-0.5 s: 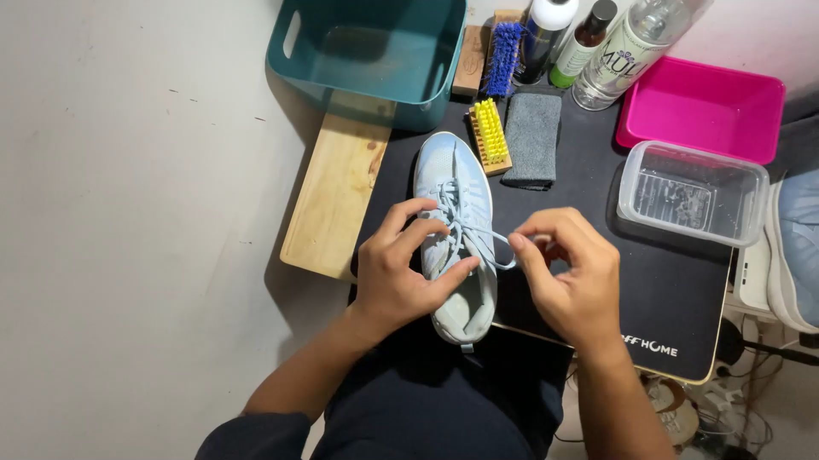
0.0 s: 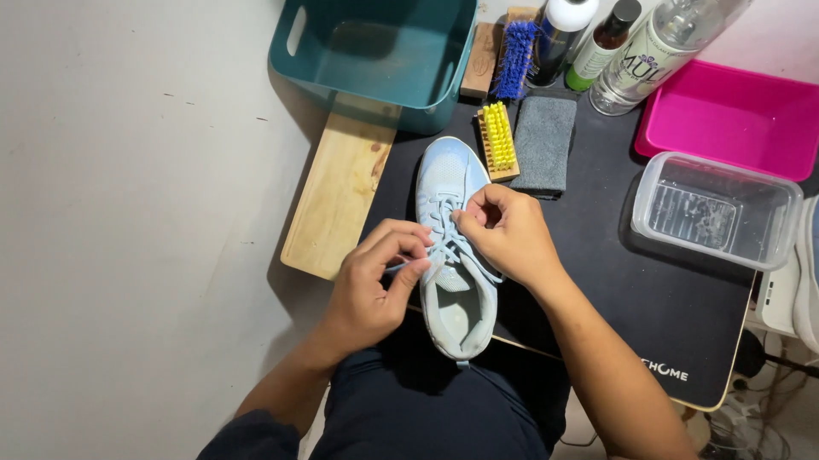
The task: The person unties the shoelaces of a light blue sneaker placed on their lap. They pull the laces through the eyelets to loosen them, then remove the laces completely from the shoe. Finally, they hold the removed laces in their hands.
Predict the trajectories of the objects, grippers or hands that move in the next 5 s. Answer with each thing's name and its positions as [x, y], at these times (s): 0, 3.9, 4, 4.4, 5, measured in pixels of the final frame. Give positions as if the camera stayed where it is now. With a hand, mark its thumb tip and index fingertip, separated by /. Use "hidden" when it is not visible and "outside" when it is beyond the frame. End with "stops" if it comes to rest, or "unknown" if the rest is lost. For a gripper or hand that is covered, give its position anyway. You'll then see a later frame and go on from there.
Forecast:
left hand: [426, 258]/[422, 263] [577, 406]/[551, 418] [558, 455]/[540, 457] [444, 276]/[453, 266] [409, 226]/[415, 227]

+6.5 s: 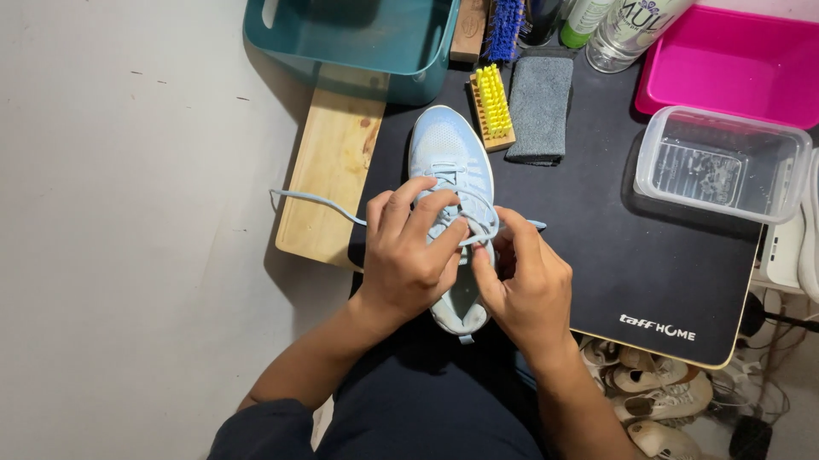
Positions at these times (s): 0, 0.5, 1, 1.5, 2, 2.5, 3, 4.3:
light blue shoelace: [463, 212] [400, 211] [414, 206] [428, 203] [437, 198] [428, 202] [440, 201] [491, 190]
left hand: [463, 224]/[462, 227] [334, 196]/[333, 201] [439, 229]/[415, 226] [416, 216]/[413, 219] [439, 253]/[419, 207] [413, 218]/[414, 211] [407, 216]/[407, 213] [426, 218]/[422, 201]
right hand: [484, 245]/[494, 215] [488, 241]/[501, 215] [484, 241]/[490, 216] [489, 236]/[486, 219] [457, 219]/[448, 219] [452, 215]/[453, 212] [530, 190]/[529, 217] [475, 222]/[509, 187]

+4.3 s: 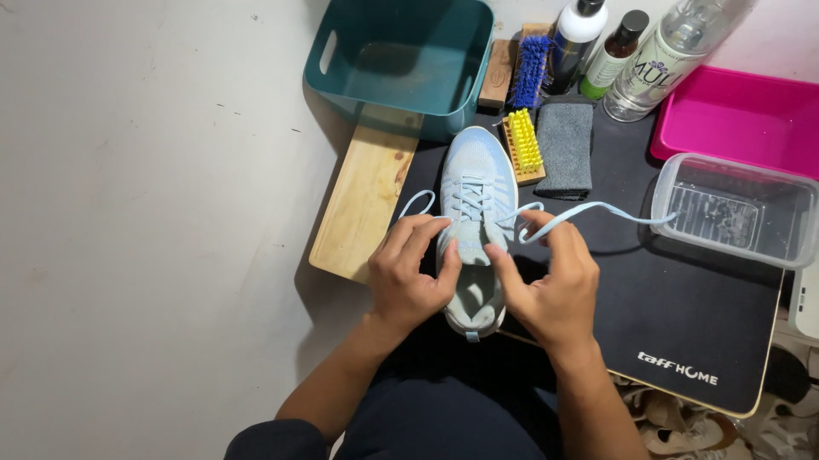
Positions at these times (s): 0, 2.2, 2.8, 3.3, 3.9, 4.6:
light blue shoelace: [512, 215] [485, 217] [481, 201] [484, 195] [470, 204] [480, 205]
left hand: [452, 234]/[450, 219] [454, 238]/[448, 226] [465, 204]/[465, 193] [461, 209]/[469, 203] [448, 198]/[445, 196] [460, 205]/[462, 197]
right hand: [496, 241]/[528, 212] outside [494, 246]/[509, 213] [506, 237]/[500, 206] [472, 278]/[496, 196] [483, 252]/[486, 241]

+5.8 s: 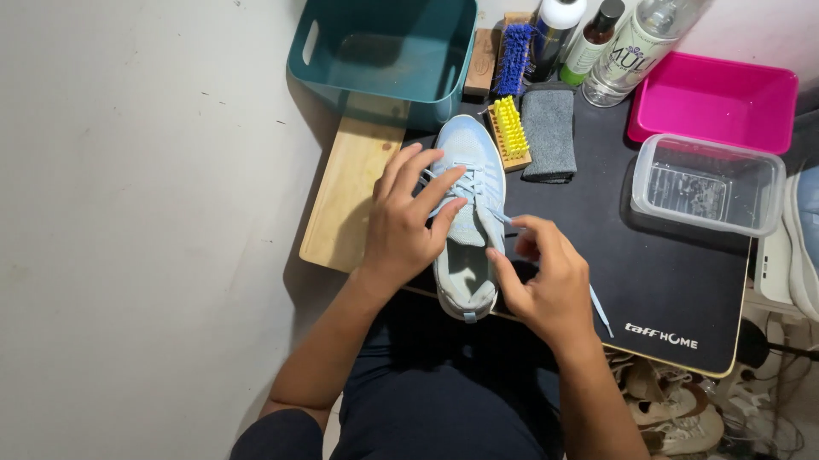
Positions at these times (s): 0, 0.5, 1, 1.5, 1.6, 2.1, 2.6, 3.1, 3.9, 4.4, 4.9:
light blue sneaker: [470, 220] [467, 213] [468, 212] [469, 211] [469, 210] [470, 204] [470, 207] [475, 208] [473, 205] [471, 206] [465, 200]
light blue shoelace: [471, 194] [447, 187] [441, 180] [455, 179] [439, 182] [426, 173] [458, 169] [423, 178] [436, 173] [443, 176] [449, 166]
left hand: [461, 195]/[456, 169] [407, 166]/[406, 172] [426, 172]/[419, 149] [442, 167]/[437, 172] [404, 153]/[403, 161] [393, 157]/[388, 156] [462, 181]/[457, 186] [355, 144]/[360, 148] [429, 198]/[438, 184] [447, 203]/[448, 190] [429, 195]/[432, 187]
right hand: [495, 249]/[515, 229] [499, 238]/[506, 220] [497, 236]/[503, 226] [500, 235]/[503, 226] [500, 235]/[503, 227] [501, 227]/[508, 200] [499, 229]/[489, 197] [515, 227]/[506, 196] [518, 229]/[510, 202] [490, 214]/[487, 191] [484, 170]/[491, 183]

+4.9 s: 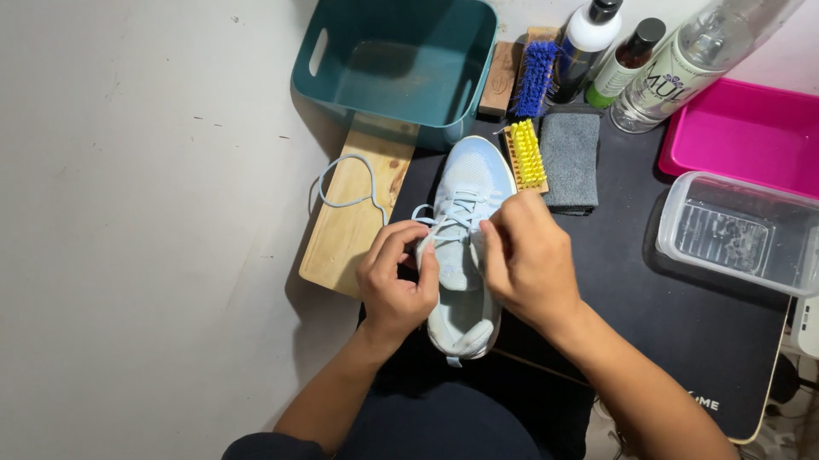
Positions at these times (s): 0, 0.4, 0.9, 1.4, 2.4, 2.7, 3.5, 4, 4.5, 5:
light blue shoelace: [448, 217] [439, 217] [457, 228] [456, 227] [435, 222] [438, 224] [498, 221] [445, 217] [459, 219] [467, 219]
left hand: [427, 242]/[429, 234] [440, 244]/[443, 236] [435, 243]/[437, 237] [437, 246]/[438, 238] [444, 248]/[441, 240] [442, 247]/[441, 240] [437, 249]/[423, 233] [449, 253]/[432, 242] [442, 248]/[439, 235] [428, 245]/[431, 238]
right hand: [488, 219]/[495, 233] [449, 243]/[452, 242] [516, 228]/[526, 243] [517, 202]/[519, 225] [455, 244]/[461, 235] [455, 249]/[458, 249] [642, 175]/[656, 176] [450, 247]/[452, 242] [453, 246]/[466, 255] [469, 251]/[509, 180]

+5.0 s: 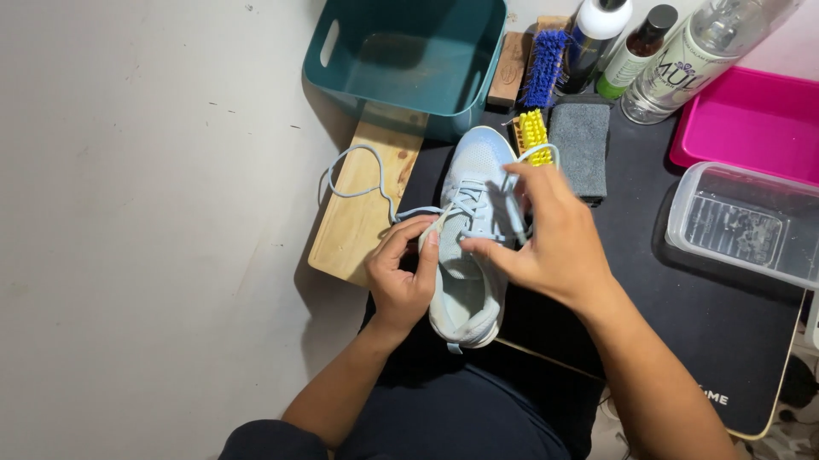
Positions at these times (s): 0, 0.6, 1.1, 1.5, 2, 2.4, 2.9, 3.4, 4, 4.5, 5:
light blue shoelace: [471, 204] [479, 206] [488, 208] [399, 193] [436, 201] [467, 203] [472, 205] [475, 205] [478, 203] [517, 200] [506, 216]
left hand: [433, 232]/[435, 225] [453, 232]/[473, 216] [464, 215]/[477, 210] [292, 209]/[296, 211] [435, 239]/[416, 206] [464, 237]/[478, 225] [461, 238]/[476, 223] [457, 231]/[464, 206] [458, 231]/[460, 204] [453, 231]/[454, 206] [452, 236]/[449, 205]
right hand: [473, 237]/[514, 167] [515, 245]/[501, 213] [550, 218]/[555, 215] [500, 213]/[493, 206] [495, 219]/[496, 217] [515, 205]/[509, 202] [513, 223]/[504, 224] [506, 200]/[513, 226] [536, 204]/[518, 216] [695, 205]/[655, 154] [718, 340]/[665, 304]

